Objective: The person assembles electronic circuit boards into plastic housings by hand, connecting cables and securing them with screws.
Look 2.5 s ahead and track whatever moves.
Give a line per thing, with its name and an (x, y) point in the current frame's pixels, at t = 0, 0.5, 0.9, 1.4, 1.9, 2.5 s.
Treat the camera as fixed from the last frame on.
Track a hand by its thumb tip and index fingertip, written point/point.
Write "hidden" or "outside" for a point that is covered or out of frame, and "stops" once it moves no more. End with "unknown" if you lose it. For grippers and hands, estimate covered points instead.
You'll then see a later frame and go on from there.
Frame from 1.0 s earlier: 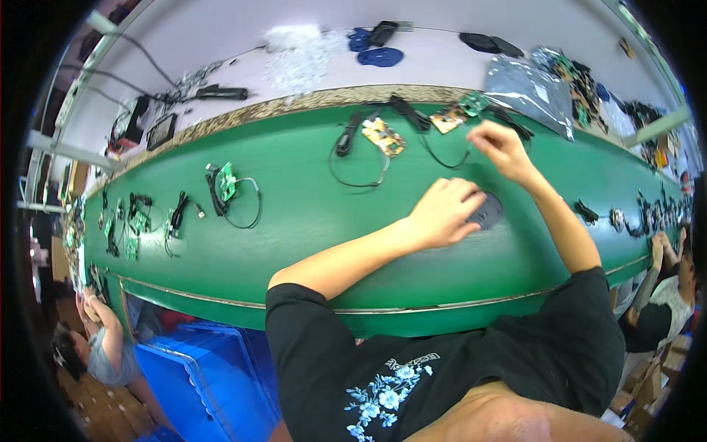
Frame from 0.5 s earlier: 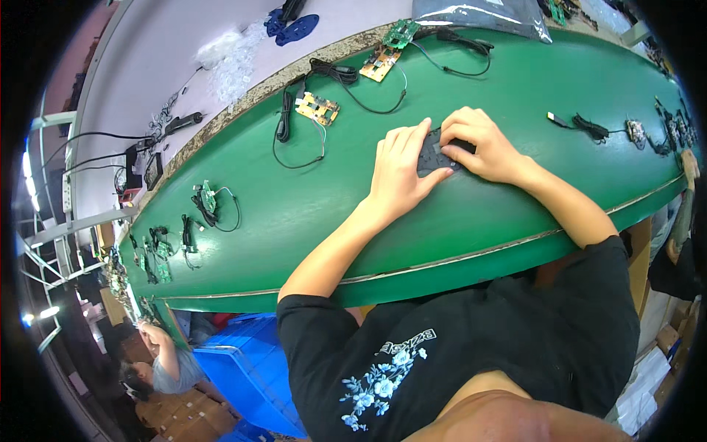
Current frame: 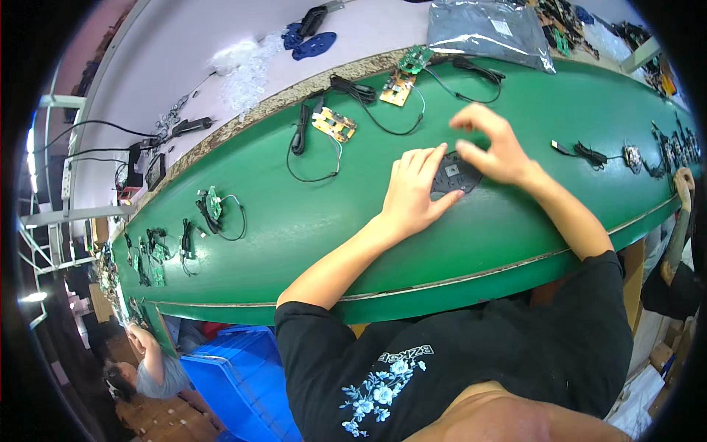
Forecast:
green circuit board with black cable: (415, 59) (432, 13) (450, 65) (466, 138) (462, 148) (460, 148)
left hand: (458, 196)/(445, 144) (463, 190)/(452, 142) (367, 88)/(257, 44) (412, 151)/(417, 146) (423, 180)/(422, 173) (414, 193)/(422, 175)
right hand: (462, 140)/(454, 122) (441, 28)/(434, 1) unknown

